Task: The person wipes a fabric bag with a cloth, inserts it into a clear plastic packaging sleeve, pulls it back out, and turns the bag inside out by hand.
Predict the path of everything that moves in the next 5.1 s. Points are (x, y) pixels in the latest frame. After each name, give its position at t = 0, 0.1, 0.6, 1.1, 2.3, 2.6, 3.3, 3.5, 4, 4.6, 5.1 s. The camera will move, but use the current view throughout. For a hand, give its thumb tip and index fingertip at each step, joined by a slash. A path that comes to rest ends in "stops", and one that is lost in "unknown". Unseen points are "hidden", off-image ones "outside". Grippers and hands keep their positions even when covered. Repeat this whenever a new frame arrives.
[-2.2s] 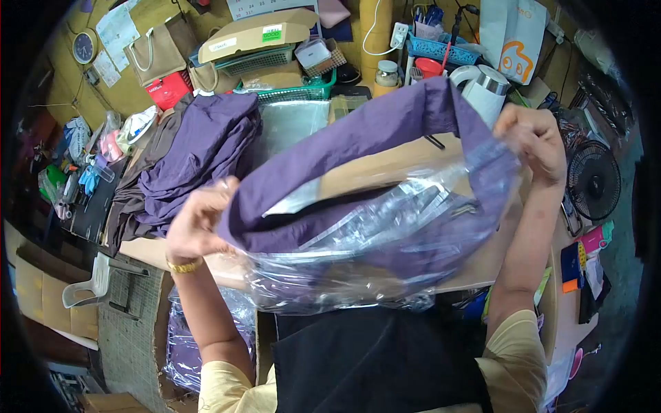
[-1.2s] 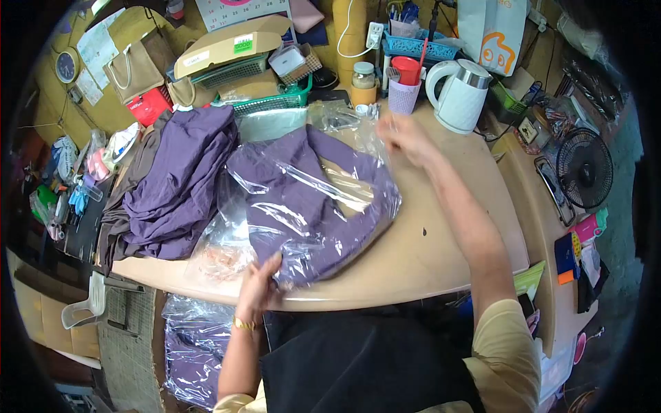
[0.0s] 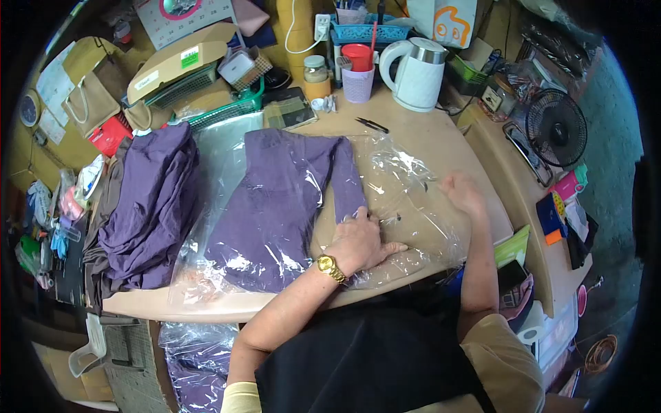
purple fabric shoulder bag: (281, 206) (282, 208) (282, 208) (282, 208) (326, 217) (326, 220) (288, 199) (293, 226) (299, 237) (299, 228) (300, 222)
clear plastic packaging sleeve: (336, 212) (337, 211) (333, 207) (322, 210) (334, 227) (334, 226) (305, 212) (297, 236) (323, 234) (335, 237) (349, 232)
left hand: (402, 247)/(377, 209) (413, 241)/(395, 203) (405, 185)/(395, 172) (417, 203)/(420, 197) (275, 269)/(281, 260) (267, 271)/(272, 262) (354, 294)/(358, 298) (298, 320)/(300, 317) (280, 292)/(268, 267) (387, 189)/(385, 184) (384, 187)/(385, 157)
right hand: (442, 173)/(448, 172) (437, 206)/(445, 204) (447, 168)/(447, 175) (374, 179)/(360, 185) (285, 260)/(277, 245) (295, 262)/(292, 247) (210, 190)/(210, 181) (226, 242)/(229, 231) (281, 224)/(278, 191) (281, 242)/(257, 215) (289, 227)/(275, 189)

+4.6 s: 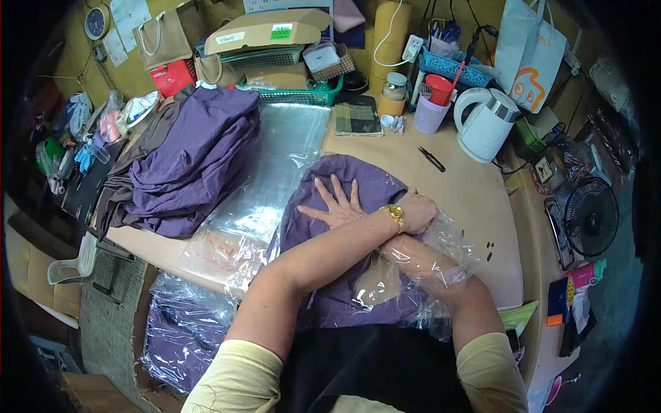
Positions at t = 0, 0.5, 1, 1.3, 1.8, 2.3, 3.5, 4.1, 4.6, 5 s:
purple fabric shoulder bag: (336, 232) (337, 227) (339, 238) (329, 237) (344, 221) (342, 219) (294, 204) (334, 168) (311, 213) (311, 213)
clear plastic packaging sleeve: (367, 253) (386, 253) (379, 246) (373, 248) (370, 242) (369, 241) (337, 206) (373, 175) (369, 221) (370, 220)
left hand: (429, 225)/(428, 219) (437, 225)/(446, 197) (315, 239)/(308, 206) (270, 255)/(256, 245) (332, 302)/(348, 287) (304, 218)/(295, 195) (233, 243)/(233, 239) (247, 162)/(252, 156) (220, 227)/(217, 207) (313, 159)/(302, 137)
right hand: (315, 240)/(301, 206) (327, 228)/(326, 188) (319, 207)/(327, 167) (323, 200)/(331, 160) (323, 262)/(305, 229) (312, 243)/(293, 212) (403, 183)/(394, 171) (505, 98)/(500, 103) (509, 238)/(511, 236) (352, 274)/(361, 263)

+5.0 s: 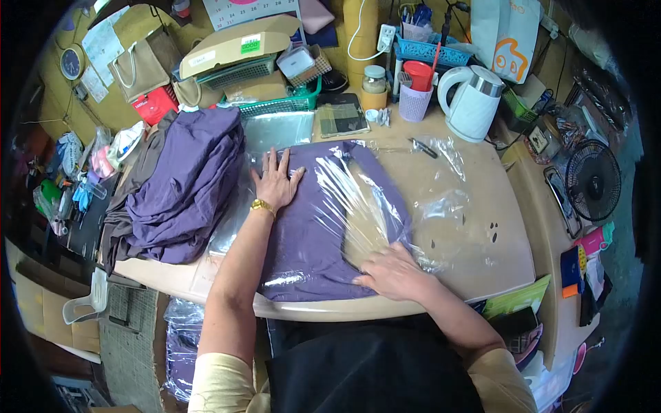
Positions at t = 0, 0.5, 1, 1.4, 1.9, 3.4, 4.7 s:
purple fabric shoulder bag: (305, 225) (313, 229) (321, 223) (321, 223) (331, 228) (318, 214) (305, 225)
clear plastic packaging sleeve: (367, 219) (355, 223) (371, 221) (372, 228) (373, 234) (380, 221) (363, 227)
left hand: (302, 166)/(288, 146) (266, 154)/(260, 140) (461, 214)/(456, 209) (496, 228)/(496, 224) (332, 249)/(316, 213) (294, 212)/(281, 189) (257, 216)/(245, 186)
right hand: (355, 277)/(363, 264) (406, 248)/(410, 242) (466, 196)/(466, 201) (396, 225)/(393, 209) (323, 196)/(325, 169) (366, 210)/(356, 188) (376, 176)/(370, 149)

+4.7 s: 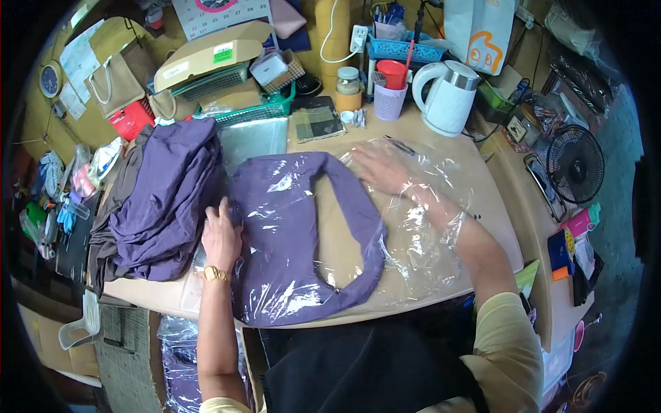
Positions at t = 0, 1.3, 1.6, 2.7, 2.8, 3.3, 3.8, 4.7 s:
left hand: (238, 227)/(224, 197) (285, 217)/(268, 195) stops
right hand: (355, 178)/(347, 152) (392, 179)/(377, 184) (414, 163)/(394, 169) (472, 240)/(472, 243) (497, 235)/(498, 238) (472, 220)/(473, 222) (452, 203)/(459, 205) (456, 177)/(461, 160)

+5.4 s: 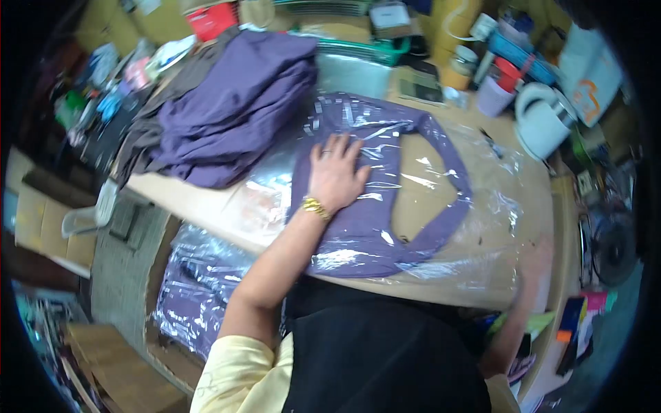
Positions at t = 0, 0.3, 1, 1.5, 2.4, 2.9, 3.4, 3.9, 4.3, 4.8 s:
purple fabric shoulder bag: (356, 191) (356, 191) (326, 199) (344, 198) stops
clear plastic packaging sleeve: (408, 201) (414, 197) (392, 202) (384, 203) (393, 181) (388, 190) (386, 201) (364, 202) (369, 201) (361, 206)
left hand: (366, 164)/(358, 138) (363, 158)/(346, 119) (254, 181)/(244, 156) (414, 150)/(411, 149) (326, 45)/(302, 49) (324, 78)/(300, 73) (418, 87)/(405, 61) (457, 198)/(475, 136) (437, 206)/(448, 209) (427, 205)/(439, 192)
right hand: (528, 240)/(537, 235) (515, 212)/(524, 214) (533, 175)/(535, 167) (493, 197)/(490, 194) (546, 172)/(548, 174) (538, 196)/(547, 200) (549, 183)/(544, 189) (455, 188)/(460, 179) (496, 191)/(502, 186) (444, 186)/(453, 185)

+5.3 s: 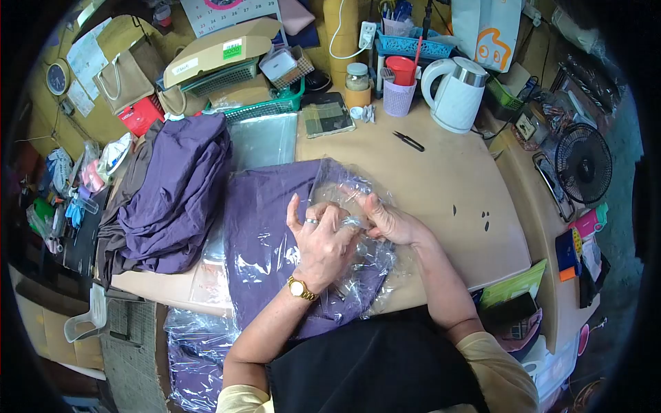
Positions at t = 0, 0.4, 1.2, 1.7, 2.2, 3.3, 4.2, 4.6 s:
left hand: (353, 227)/(359, 223) (349, 247)/(344, 244) (375, 250)/(351, 211) (358, 243)/(356, 235) (344, 235)/(347, 232) (355, 238)/(351, 239) (349, 239)/(347, 238) (357, 240)/(351, 238)
right hand: (369, 192)/(349, 202) (374, 206)/(374, 197) (353, 228)/(350, 232) (364, 223)/(363, 226) (378, 238)/(373, 220) (362, 248)/(358, 250) (376, 227)/(370, 222) (371, 242)/(372, 240)

